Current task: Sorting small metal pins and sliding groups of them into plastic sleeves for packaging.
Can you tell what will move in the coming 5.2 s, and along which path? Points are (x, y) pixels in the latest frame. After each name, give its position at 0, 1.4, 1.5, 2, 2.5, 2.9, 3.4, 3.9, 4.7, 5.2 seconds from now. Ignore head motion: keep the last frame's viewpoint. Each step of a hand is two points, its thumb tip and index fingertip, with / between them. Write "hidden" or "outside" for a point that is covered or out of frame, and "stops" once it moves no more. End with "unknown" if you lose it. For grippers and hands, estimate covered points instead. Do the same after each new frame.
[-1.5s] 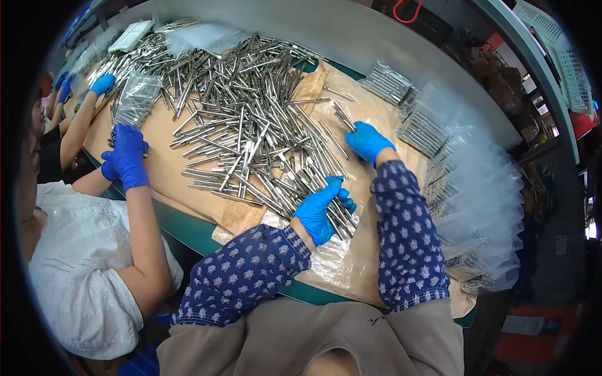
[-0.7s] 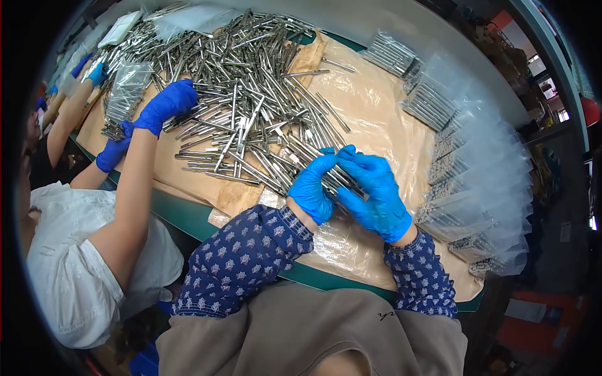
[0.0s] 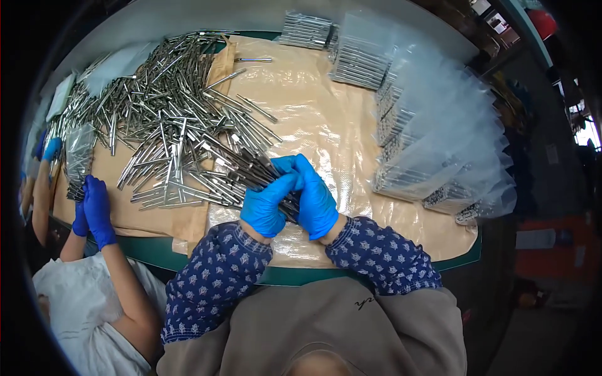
bundle of metal pins: (259, 176) (318, 233) (322, 228) (325, 225) (300, 191) (310, 204) (295, 198) (298, 198) (338, 210) (328, 208)
single metal pin: hidden (252, 220) (258, 176) (274, 118) (315, 169) hidden hidden hidden hidden hidden
single metal pin: hidden hidden hidden hidden hidden hidden (324, 150) (314, 172) hidden hidden
left hand: (290, 177)/(290, 172) (336, 267)/(334, 259) (335, 264)/(337, 256) (334, 263)/(337, 255) (322, 197)/(327, 184) (331, 218)/(333, 203) (317, 209)/(314, 193) (318, 206)/(322, 183) (328, 214)/(327, 170) (346, 214)/(358, 194)
right hand: (301, 156)/(272, 160) (278, 206)/(274, 203) (281, 186)/(278, 181) (289, 138)/(284, 135) (307, 171)/(310, 178) (270, 157)/(270, 151) (328, 121)/(330, 126) (302, 186)/(311, 137) (319, 227)/(315, 203) (311, 221)/(302, 188)

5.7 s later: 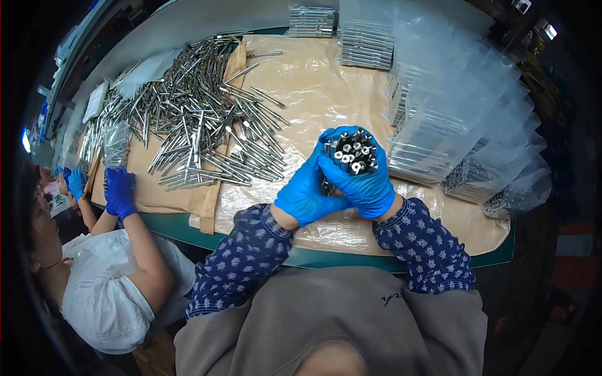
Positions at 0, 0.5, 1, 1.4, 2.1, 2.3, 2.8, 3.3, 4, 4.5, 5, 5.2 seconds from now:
bundle of metal pins: (351, 156) (344, 176) (339, 187) (331, 189) (325, 172) (320, 173) (326, 171) (323, 180) (336, 186) (334, 175) (335, 183) (338, 188)
left hand: (353, 207)/(340, 140) (341, 192)/(338, 145) (354, 197)/(371, 161) (347, 193)/(359, 173) (344, 175)/(357, 162) (338, 178)/(350, 172) (354, 169)/(364, 151) (351, 191)/(358, 175) (351, 188)/(369, 159) (351, 195)/(360, 159) (352, 199)/(358, 168) (355, 199)/(358, 169)
right hand: (321, 162)/(326, 137) (318, 193)/(317, 177) (319, 208)/(308, 170) (310, 202)/(302, 176) (310, 195)/(302, 161) (310, 206)/(300, 166) (311, 177)/(310, 151) (320, 193)/(307, 168) (318, 197)/(309, 179) (322, 198)/(310, 173) (320, 220)/(308, 186) (323, 220)/(308, 191)

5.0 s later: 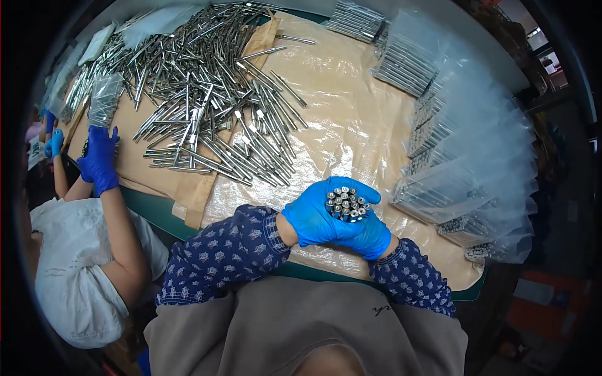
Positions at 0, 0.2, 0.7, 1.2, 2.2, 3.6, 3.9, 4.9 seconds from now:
bundle of metal pins: (346, 205) (347, 210) (349, 214) (344, 209) (346, 216) (362, 208) (358, 199) (354, 205)
left hand: (363, 228)/(374, 196) (366, 229)/(374, 198) (367, 230)/(373, 199) (364, 223)/(368, 196) (366, 230)/(374, 200) (354, 223)/(369, 195) (350, 216)/(369, 191) (347, 213)/(362, 197)
right hand: (319, 236)/(314, 199) (321, 236)/(312, 203) (322, 236)/(314, 214) (315, 234)/(310, 207) (316, 236)/(310, 202) (332, 237)/(349, 181) (330, 216)/(330, 184) (336, 219)/(331, 179)

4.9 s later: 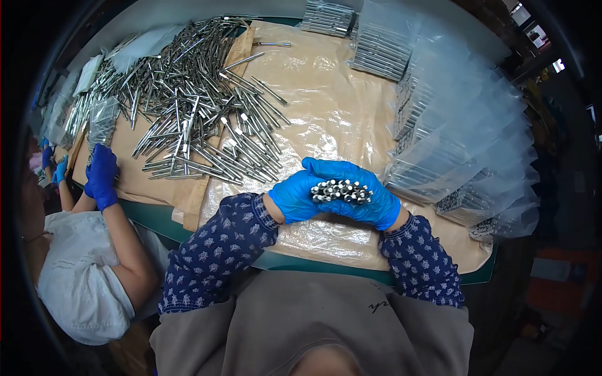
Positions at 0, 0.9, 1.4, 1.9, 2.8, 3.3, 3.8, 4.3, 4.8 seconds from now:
bundle of metal pins: (340, 192) (314, 168) (306, 165) (305, 163) (301, 162) (295, 165) (298, 167) stops
left hand: (337, 202)/(350, 184) (301, 154)/(313, 136) (281, 149)/(304, 126) (236, 132)/(296, 121) (224, 128)/(286, 115) (206, 148)/(288, 123) (206, 152)/(286, 128) (201, 162)/(281, 141) (224, 160)/(293, 142)
right hand: (323, 207)/(313, 168) (342, 165)/(338, 146) (354, 157)/(337, 134) (358, 159)/(331, 136) (345, 167)/(330, 137) (382, 142)/(331, 138) stops

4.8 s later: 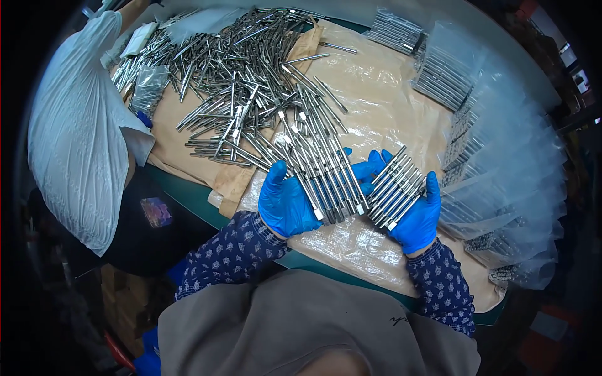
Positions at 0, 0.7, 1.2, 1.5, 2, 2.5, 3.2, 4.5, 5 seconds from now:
bundle of metal pins: (352, 179) (332, 187) (332, 185) (335, 185) (334, 185) (332, 186) (335, 188) (332, 189) (338, 207)
right hand: (433, 170)/(387, 154) (448, 175)/(380, 157) (456, 180)/(380, 155) (453, 184)/(379, 160) (450, 180)/(373, 160) unknown

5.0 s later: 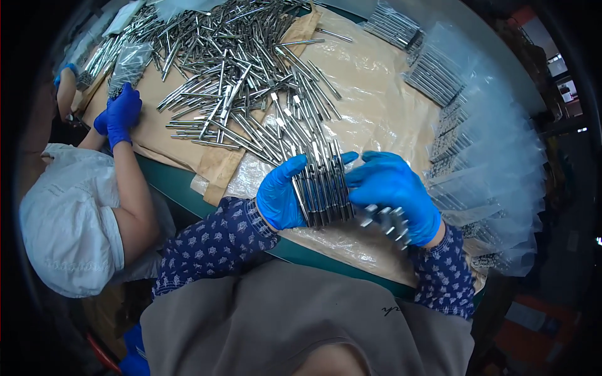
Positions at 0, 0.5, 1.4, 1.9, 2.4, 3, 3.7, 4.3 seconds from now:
bundle of metal pins: (337, 193) (322, 202) (371, 187) (382, 194) (374, 198) (375, 189) (508, 222) (459, 238)
single metal pin: hidden hidden hidden hidden hidden hidden (425, 280) (392, 230)
left hand: (304, 148)/(351, 154) (319, 182)/(338, 169) (375, 209)/(390, 178) (373, 202)/(385, 147) (385, 210)/(395, 204) (388, 196)/(403, 193) (473, 185)/(493, 177) (365, 237)/(371, 231)
right hand: (361, 210)/(354, 197) (331, 211)/(293, 192) (345, 205)/(360, 151) (354, 198)/(355, 185) (356, 198)/(365, 180) (351, 196)/(361, 167) (503, 215)/(507, 202) (452, 234)/(456, 218)

